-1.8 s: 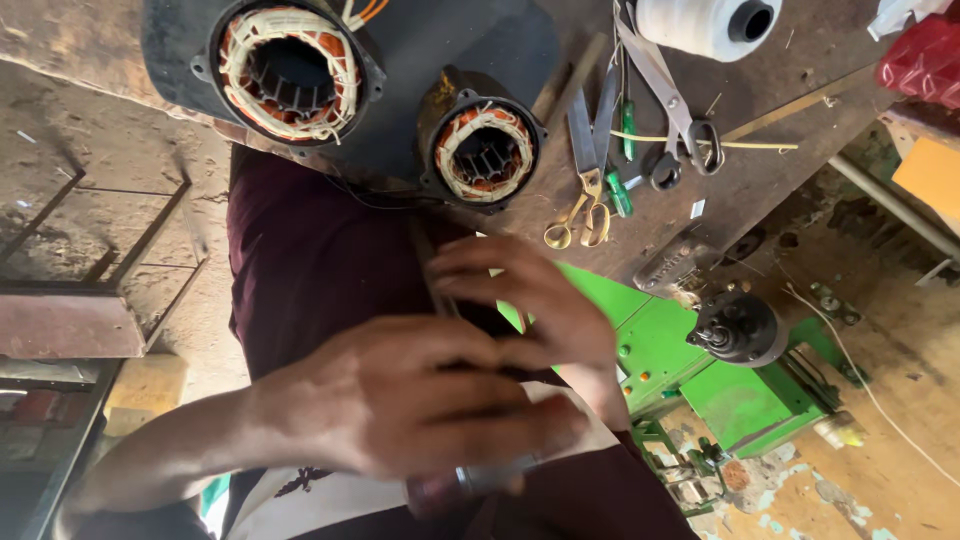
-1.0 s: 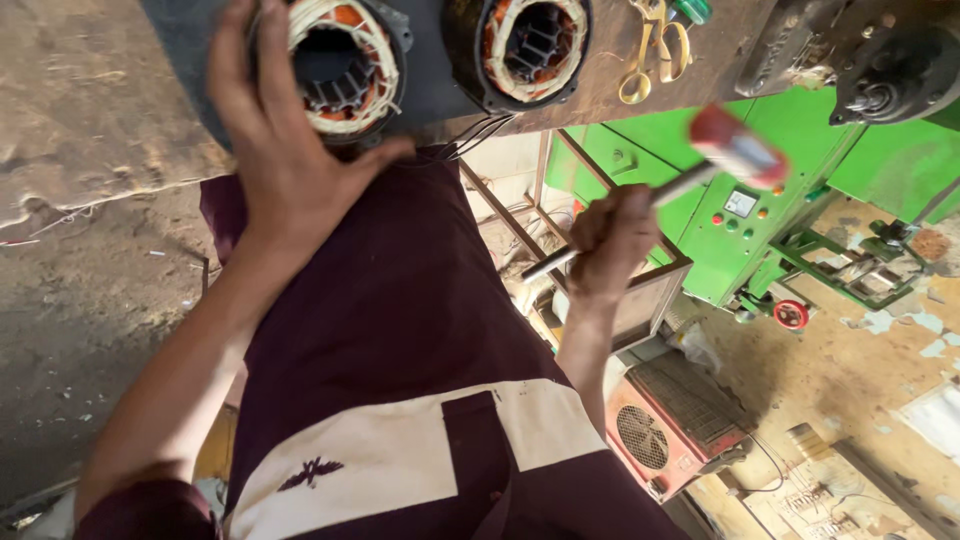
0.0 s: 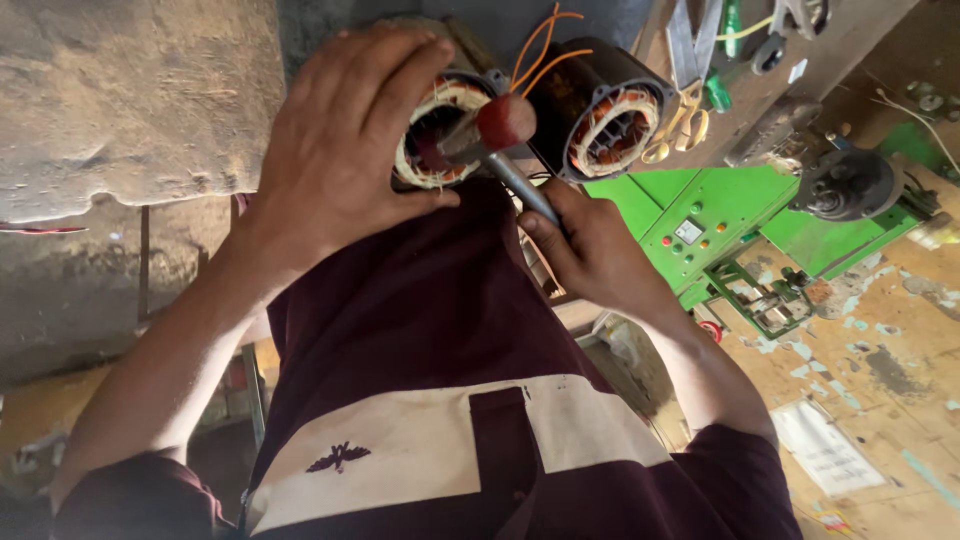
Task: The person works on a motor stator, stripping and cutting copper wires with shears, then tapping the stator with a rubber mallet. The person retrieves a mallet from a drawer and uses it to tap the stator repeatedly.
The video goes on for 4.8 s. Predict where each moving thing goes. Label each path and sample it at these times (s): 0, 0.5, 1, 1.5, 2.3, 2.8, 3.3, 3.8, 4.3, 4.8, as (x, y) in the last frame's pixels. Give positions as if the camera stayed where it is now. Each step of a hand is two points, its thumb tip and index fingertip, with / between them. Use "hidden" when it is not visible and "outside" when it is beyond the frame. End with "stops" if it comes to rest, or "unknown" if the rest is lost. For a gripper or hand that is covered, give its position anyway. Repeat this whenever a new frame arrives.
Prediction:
red-faced mallet with metal handle: (486, 144) (476, 192) (542, 187) (542, 172) (682, 37) (770, 100) (941, 173) (490, 166) (617, 66) (672, 55)
grey motor stator with orange lead wires: (427, 112) (426, 76) (431, 96) (436, 105) (446, 109) (430, 128) (423, 100) (427, 107) (438, 135) (435, 121)
left hand: (448, 209)/(435, 54) (455, 193)/(444, 55) (460, 209)/(446, 78) (455, 210)/(449, 71) (454, 220)/(413, 74) (424, 225)/(461, 58) (445, 203)/(456, 60) (451, 199)/(464, 68) (458, 237)/(438, 67) (427, 217)/(450, 48)
right hand: (534, 228)/(544, 234) (522, 235)/(536, 217) (550, 227)/(544, 203) (581, 237)/(576, 212) (606, 162)/(594, 141) (665, 231)/(637, 228) (623, 196)/(622, 207) (561, 233)/(589, 217) (582, 180)/(581, 155) (641, 205)/(610, 210)

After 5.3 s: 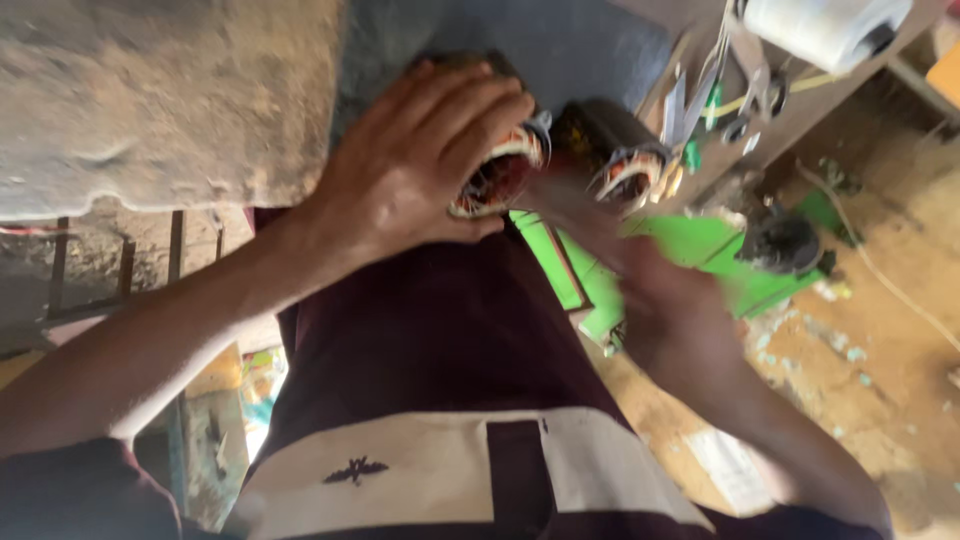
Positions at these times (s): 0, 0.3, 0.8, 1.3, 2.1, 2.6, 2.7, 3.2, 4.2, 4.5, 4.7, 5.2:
red-faced mallet with metal handle: (552, 207) (552, 245) (539, 216) (527, 191) (918, 282) (528, 196) (545, 218) (520, 208) (532, 214) (559, 189) (691, 111) (708, 174)
grey motor stator with orange lead wires: (487, 143) (489, 149) (496, 164) (501, 166) (494, 164) (497, 165) (500, 162) (500, 153) (503, 162) (492, 179) (501, 176) (495, 188)
left hand: (499, 236)/(520, 107) (500, 233)/(522, 111) (503, 234)/(518, 116) (501, 239)/(519, 105) (498, 245)/(529, 93) (514, 221)/(514, 102) (517, 227)/(516, 105) (520, 215)/(507, 103) (518, 237)/(509, 112) (527, 251)/(513, 106) (501, 261)/(474, 114) (489, 266)/(533, 121)
right hand: (600, 273)/(617, 273) (599, 287)/(628, 285) (593, 284)/(630, 280) (579, 272)/(587, 284) (772, 293)/(725, 285) (579, 264)/(611, 266) (608, 283)/(646, 279) (587, 276)/(631, 278) (592, 272)/(617, 255) (611, 258)/(615, 256) (614, 205)/(615, 176) (647, 268)/(627, 258)

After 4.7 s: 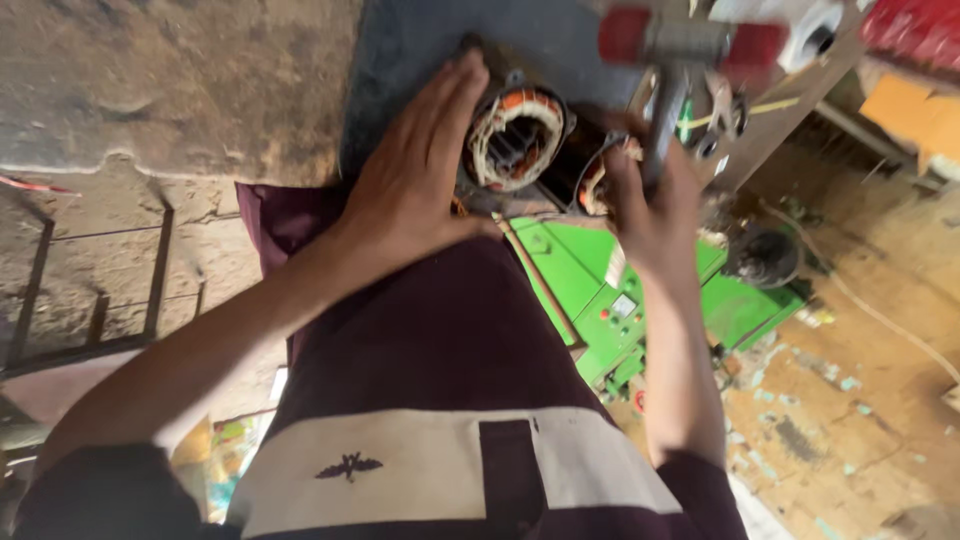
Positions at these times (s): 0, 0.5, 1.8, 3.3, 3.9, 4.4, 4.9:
red-faced mallet with metal handle: (682, 57) (704, 110) (586, 149) (570, 151) (561, 141) (603, 174) (546, 159)
left hand: (508, 225)/(487, 60) (497, 228)/(545, 54) (524, 214)/(508, 80) (477, 133)/(513, 55) (441, 168)/(546, 62) (446, 163)/(556, 61) (450, 160)/(557, 69)
right hand: (618, 153)/(614, 133) (655, 208)/(633, 209) (622, 222)/(639, 224) (608, 216)/(644, 207) (646, 221)/(676, 213) (620, 204)/(672, 198) (612, 220)/(651, 222)

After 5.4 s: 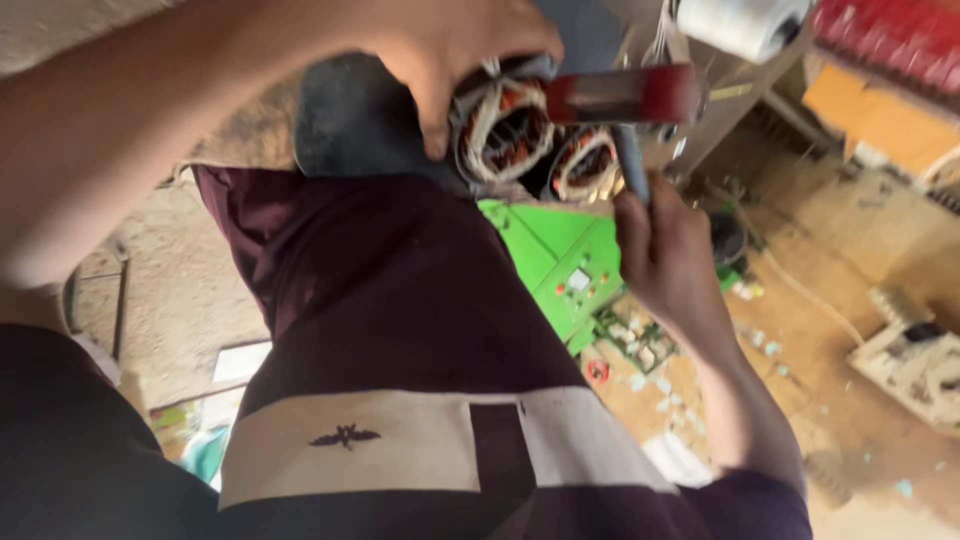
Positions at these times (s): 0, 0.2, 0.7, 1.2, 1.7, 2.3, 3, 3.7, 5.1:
red-faced mallet with metal handle: (621, 108) (567, 146) (579, 147) (566, 127) (565, 156) (657, 139) (554, 141) (619, 100) (608, 201)
grey motor stator with orange lead wires: (502, 123) (511, 118) (503, 108) (496, 121) (506, 112) (505, 115) (517, 99) (534, 83) hidden
left hand: (424, 161)/(555, 83) (449, 191)/(565, 87) (488, 170)/(516, 35) (472, 161)/(517, 40) (447, 162)/(547, 35) (485, 171)/(546, 8) (493, 158)/(536, 30) (458, 130)/(581, 17) (637, 108)/(636, 82)
right hand: (601, 214)/(606, 225) (594, 217)/(599, 224) (617, 220)/(622, 220) (631, 202)/(654, 191) (603, 215)/(628, 209) (659, 221)/(675, 220) (624, 210)/(656, 202) (636, 183)/(667, 184) (570, 251)/(553, 241)

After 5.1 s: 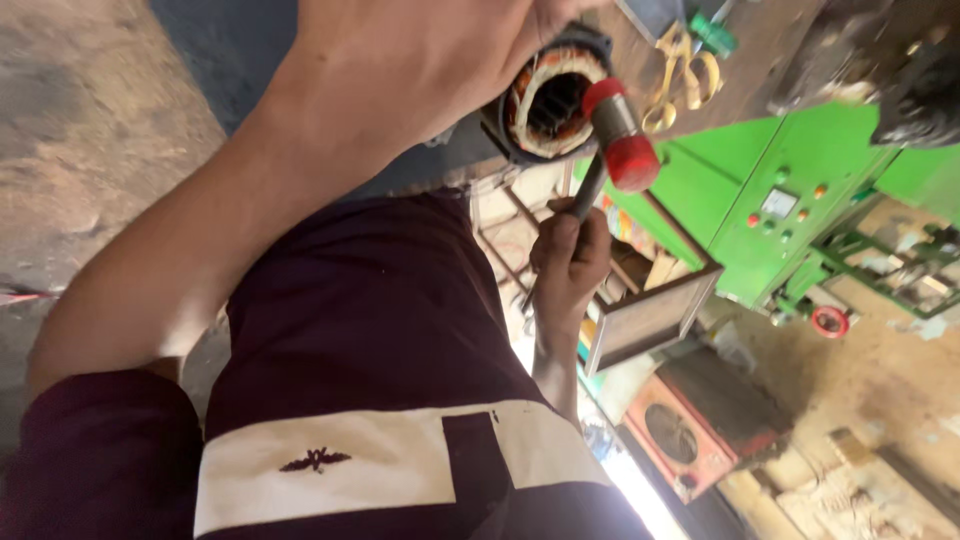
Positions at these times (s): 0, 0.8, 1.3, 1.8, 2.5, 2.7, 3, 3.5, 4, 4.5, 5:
red-faced mallet with metal handle: (612, 138) (649, 237) (639, 255) hidden hidden hidden hidden hidden hidden hidden (791, 157)
grey motor stator with orange lead wires: hidden hidden hidden (430, 127) (409, 87) (408, 92) (406, 106) (338, 228) (319, 154) (322, 159) (310, 168)
right hand: (570, 218)/(558, 209) (582, 279)/(568, 262) (581, 303)/(571, 278) (636, 97)/(634, 91) (643, 127)/(664, 101) (547, 168)/(604, 131) (428, 175)/(471, 47) (398, 225)/(410, 158) (416, 184)/(444, 121) (574, 117)/(610, 81) (720, 214)/(683, 231)

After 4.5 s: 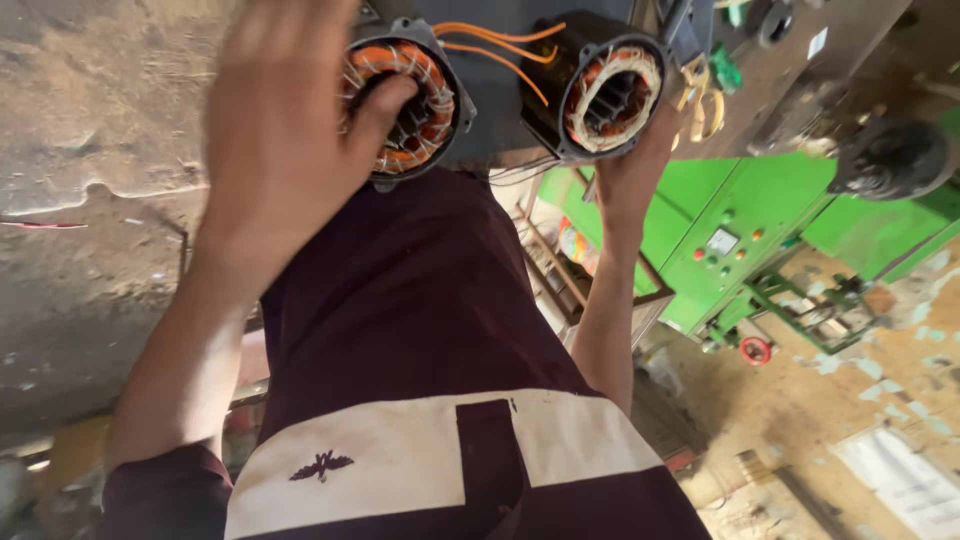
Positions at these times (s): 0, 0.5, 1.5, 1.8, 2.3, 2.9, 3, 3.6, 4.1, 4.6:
red-faced mallet with metal handle: hidden (868, 159) outside (475, 115) (460, 127) (464, 126) (570, 5) (630, 123) (455, 170) outside
grey motor stator with orange lead wires: (393, 99) (382, 104) (370, 76) (375, 71) (386, 88) (369, 88) (369, 82) (396, 94) (392, 97) (399, 100)
left hand: (385, 81)/(346, 10) (434, 140)/(346, 0) (438, 164)/(342, 14) (438, 174)/(335, 15) (446, 162)/(345, 29) (441, 185)/(335, 1) (417, 200)/outside (434, 179)/(357, 49) (437, 188)/(362, 42) (427, 187)/(354, 65)
right hand: (604, 115)/(646, 86) (786, 207)/(742, 221) (655, 130)/(649, 185) (579, 194)/(601, 210) (550, 201)/(582, 204) (548, 205)/(576, 218) (613, 188)/(609, 208) (608, 236)/(588, 256) (528, 257)/(536, 257) (672, 160)/(670, 58)

